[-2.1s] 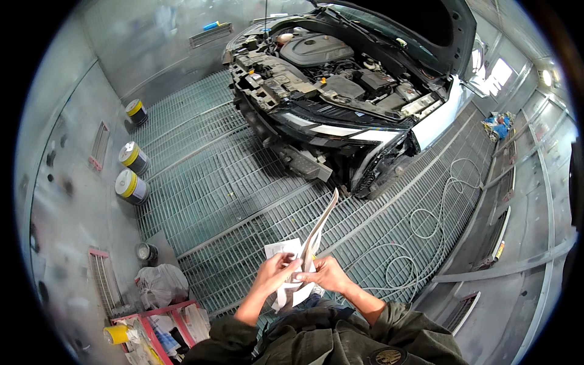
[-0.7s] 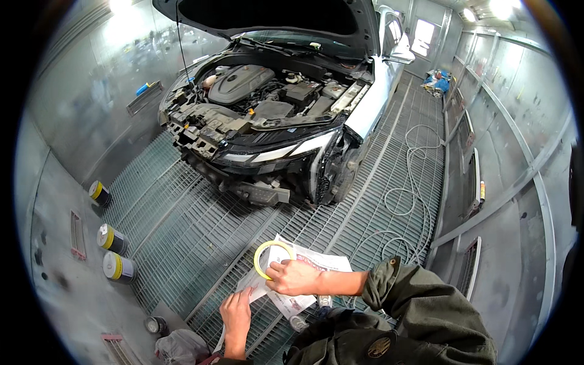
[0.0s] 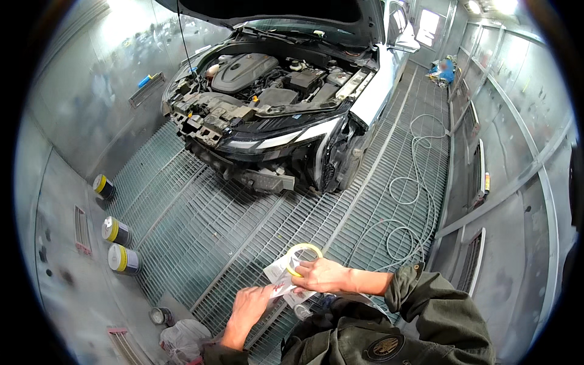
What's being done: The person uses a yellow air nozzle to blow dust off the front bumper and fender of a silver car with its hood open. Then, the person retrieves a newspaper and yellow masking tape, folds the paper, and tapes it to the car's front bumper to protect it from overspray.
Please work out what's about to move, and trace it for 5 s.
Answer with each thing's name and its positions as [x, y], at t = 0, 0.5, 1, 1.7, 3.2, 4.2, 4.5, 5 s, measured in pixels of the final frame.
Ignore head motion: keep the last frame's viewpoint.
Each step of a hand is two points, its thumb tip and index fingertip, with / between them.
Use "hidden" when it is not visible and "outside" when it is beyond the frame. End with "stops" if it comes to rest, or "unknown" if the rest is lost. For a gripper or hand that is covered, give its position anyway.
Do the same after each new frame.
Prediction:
newspaper sheet with red photo: [290, 281] [289, 282] [351, 268] [399, 257] [563, 231] hidden [568, 224] [567, 209]
yellow masking tape roll: [304, 260] [323, 276] hidden hidden hidden [571, 166] hidden [572, 202]
folded newspaper pages: hidden hidden [238, 301] [264, 328] hidden hidden hidden hidden
left hand: [269, 295]/[270, 290] [261, 296]/[266, 290] [189, 306]/[194, 312] [234, 316]/[225, 310] unknown
right hand: [299, 293]/[301, 281] [314, 303]/[315, 290] [381, 236]/[384, 239] [422, 229]/[425, 228] unknown

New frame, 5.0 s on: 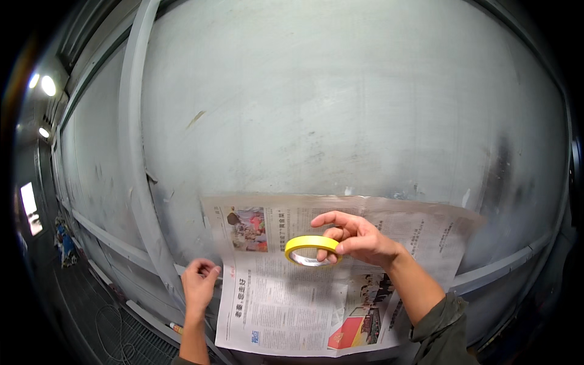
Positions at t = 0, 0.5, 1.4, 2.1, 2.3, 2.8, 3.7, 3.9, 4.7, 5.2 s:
newspaper sheet with red photo: [328, 278] [333, 277] [343, 276] [338, 282] [336, 282] [334, 280] [333, 279] [334, 278] [337, 283] [335, 284]
yellow masking tape roll: [313, 250] [310, 251] [298, 254] [299, 251] [301, 253] [298, 252] [298, 253] [300, 249] [292, 263] [295, 266]
left hand: [215, 267]/[211, 267] [319, 265]/[298, 233] [277, 245]/[307, 246] [324, 273]/[280, 231] [319, 274]/[291, 234] [320, 273]/[273, 230] [317, 272]/[280, 231] [322, 281]/[274, 227] [307, 280]/[279, 241] [309, 282]/[284, 248]
right hand: [338, 250]/[314, 222] [338, 272]/[319, 270] [329, 272]/[309, 264] [330, 271]/[314, 263] [333, 271]/[316, 268] [329, 269]/[314, 261] [326, 274]/[314, 262] [328, 274]/[317, 263] [320, 272]/[309, 263] [324, 271]/[316, 269]

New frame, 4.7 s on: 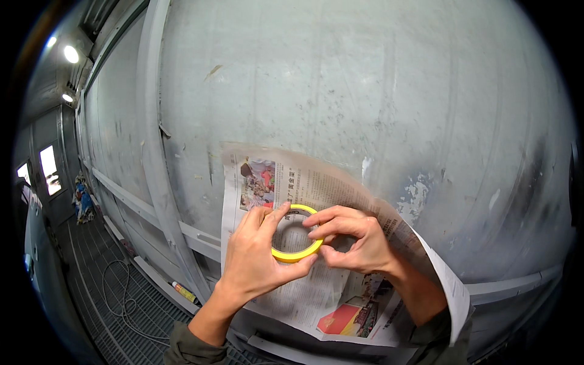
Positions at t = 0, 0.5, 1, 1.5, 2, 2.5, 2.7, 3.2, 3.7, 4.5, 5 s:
newspaper sheet with red photo: [339, 265] [338, 265] [334, 263] [331, 264] [314, 249] [301, 236] [299, 236] [296, 237] [330, 239] [374, 240] [388, 242]
yellow masking tape roll: [295, 234] [297, 238] [310, 223] [313, 229] [330, 202] [387, 175] [386, 179] [381, 181] [481, 205] [522, 202] hidden
left hand: [308, 256]/[284, 207] [309, 258]/[288, 216] [295, 213]/[283, 185] [305, 231]/[302, 227] [288, 173]/[286, 176] [231, 131]/[232, 136] [230, 132]/[231, 137] [222, 137]/[214, 136] [287, 186]/[265, 146] [463, 253]/[485, 217] [462, 250]/[485, 212]
right hand: [324, 249]/[313, 237] [329, 248]/[320, 244] [319, 264]/[315, 249] [321, 264]/[323, 249] [359, 191]/[348, 164] [424, 146]/[405, 139] [422, 149]/[403, 142] [418, 150]/[397, 142] [504, 181]/[489, 172] [510, 205]/[510, 201] [499, 200]/[504, 202]

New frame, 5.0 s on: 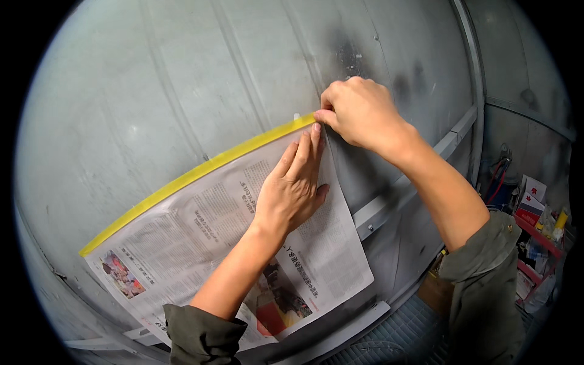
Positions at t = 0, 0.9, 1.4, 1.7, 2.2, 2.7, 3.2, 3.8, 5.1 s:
newspaper sheet with red photo: [235, 239] [216, 263] [263, 328] outside hidden hidden hidden hidden hidden
left hand: [323, 186]/[314, 137] [128, 251]/[95, 241] [202, 308]/[199, 309] outside unknown
right hand: [321, 115]/[331, 111] [331, 106]/[344, 108] unknown

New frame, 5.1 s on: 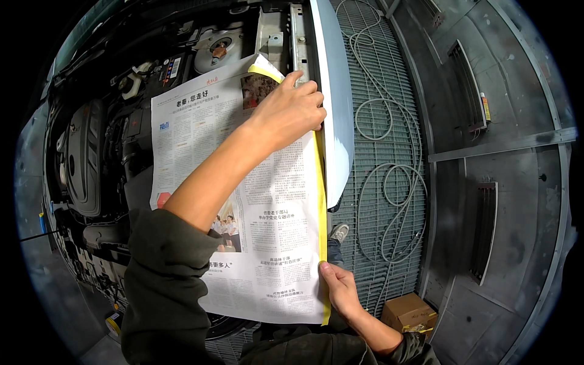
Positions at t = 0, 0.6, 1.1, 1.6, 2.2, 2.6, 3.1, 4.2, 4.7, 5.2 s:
newspaper sheet with red photo: [242, 196] [236, 191] [237, 191] [237, 187] [241, 187] [245, 181] [249, 182] [237, 193] stops
yellow masking tape roll: hidden hidden hidden hidden hidden hidden hidden hidden [365, 247] [334, 239]
left hand: [315, 125]/[311, 119] [313, 127]/[315, 110] [310, 128]/[308, 127] [310, 110]/[310, 90] [310, 115]/[307, 93] [317, 210]/[318, 184] [301, 226]/[315, 210] [320, 290]/[320, 284] [327, 240]/[322, 247] [324, 242]/[317, 237]
right hand: [324, 264]/[313, 275] [323, 259]/[316, 276] [324, 258]/[314, 272] [323, 259]/[312, 272] [320, 260]/[308, 268] [315, 257]/[308, 269] [312, 254]/[306, 268] [361, 242]/[355, 253] [370, 240]/[355, 227] [346, 245]/[328, 216]

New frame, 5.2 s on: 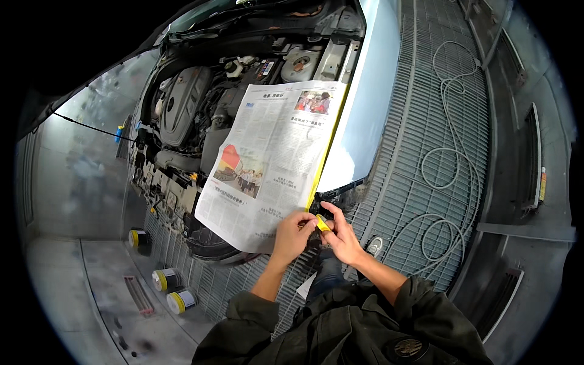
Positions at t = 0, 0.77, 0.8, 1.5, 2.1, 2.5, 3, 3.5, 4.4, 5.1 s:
yellow masking tape roll: [322, 224] [335, 252] [334, 252] [329, 224] [331, 222] [330, 218] [329, 219] [327, 225] [328, 223] [333, 220]
left hand: [314, 223]/[312, 218] [329, 255]/[328, 250] [328, 252]/[327, 247] [312, 191]/[309, 189] [313, 189]/[311, 187] [309, 188]/[306, 182] [317, 200]/[308, 188] [317, 199]/[309, 187] [315, 208]/[310, 208] [309, 190]/[304, 193]
right hand: [327, 232]/[325, 204] [338, 262]/[335, 242] [338, 257]/[334, 241] [324, 207]/[320, 214] [324, 203]/[323, 208] [325, 202]/[326, 205] [328, 203]/[329, 209] [329, 201]/[323, 209] [331, 227]/[332, 208] [325, 203]/[326, 207]

